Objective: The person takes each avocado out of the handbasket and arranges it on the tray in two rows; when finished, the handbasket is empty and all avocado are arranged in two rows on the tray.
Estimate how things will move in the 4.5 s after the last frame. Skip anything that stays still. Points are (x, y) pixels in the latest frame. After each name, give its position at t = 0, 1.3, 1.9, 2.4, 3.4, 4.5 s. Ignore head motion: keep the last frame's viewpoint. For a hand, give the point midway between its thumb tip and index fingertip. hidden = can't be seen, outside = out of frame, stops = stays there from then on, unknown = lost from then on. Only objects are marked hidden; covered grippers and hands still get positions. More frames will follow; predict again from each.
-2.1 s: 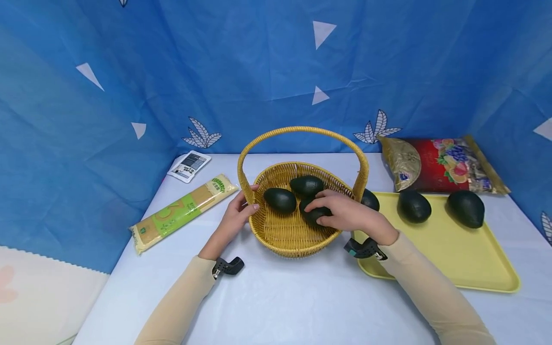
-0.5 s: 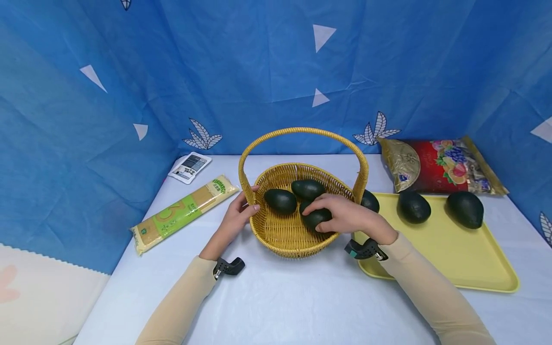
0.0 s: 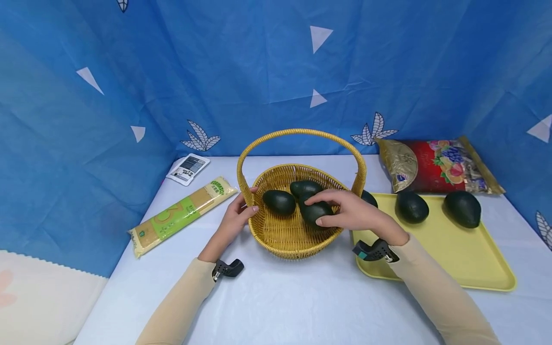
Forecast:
dark green avocado: (316, 212) (379, 233) (375, 247) (374, 253) stops
right hand: (312, 214) (380, 233) (372, 244) (368, 246) (370, 240) (334, 217)

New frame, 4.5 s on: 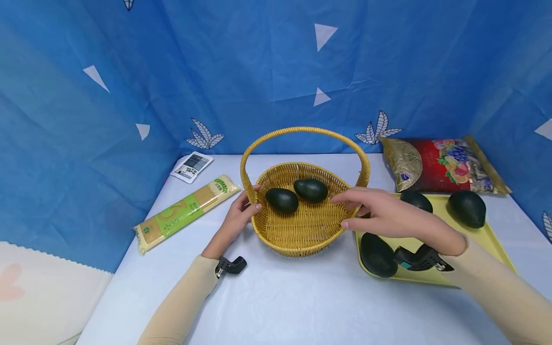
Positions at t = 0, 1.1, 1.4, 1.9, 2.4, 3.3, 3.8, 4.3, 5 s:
dark green avocado: (311, 190) (307, 190) (309, 192) (310, 192) (309, 191) (326, 203) (367, 219) (414, 233) (433, 255)
right hand: (337, 215) (303, 196) (302, 195) (303, 196) (302, 193) (322, 211) (368, 227) (414, 236) (430, 253)

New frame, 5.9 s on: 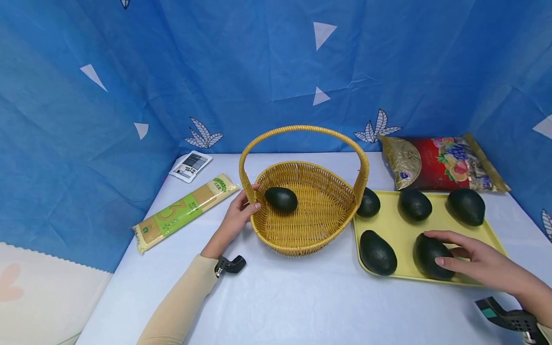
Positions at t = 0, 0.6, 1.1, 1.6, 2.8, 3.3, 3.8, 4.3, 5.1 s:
dark green avocado: (280, 199) (280, 199) (280, 199) (280, 199) (280, 199) (281, 200) (281, 202) (282, 203) (295, 204)
right hand: (431, 248) (434, 244) (438, 238) (413, 216) (286, 194) (274, 201) (270, 204) (271, 206) (285, 206)

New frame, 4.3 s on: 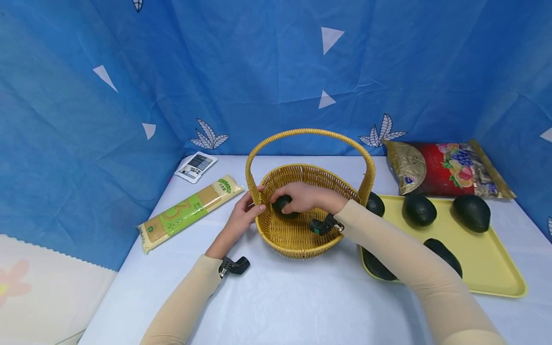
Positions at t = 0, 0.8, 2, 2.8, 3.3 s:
dark green avocado: (286, 205) (300, 206) (386, 228) (466, 236) (490, 258)
right hand: (275, 208) (290, 207) (385, 229) (466, 233) (493, 248)

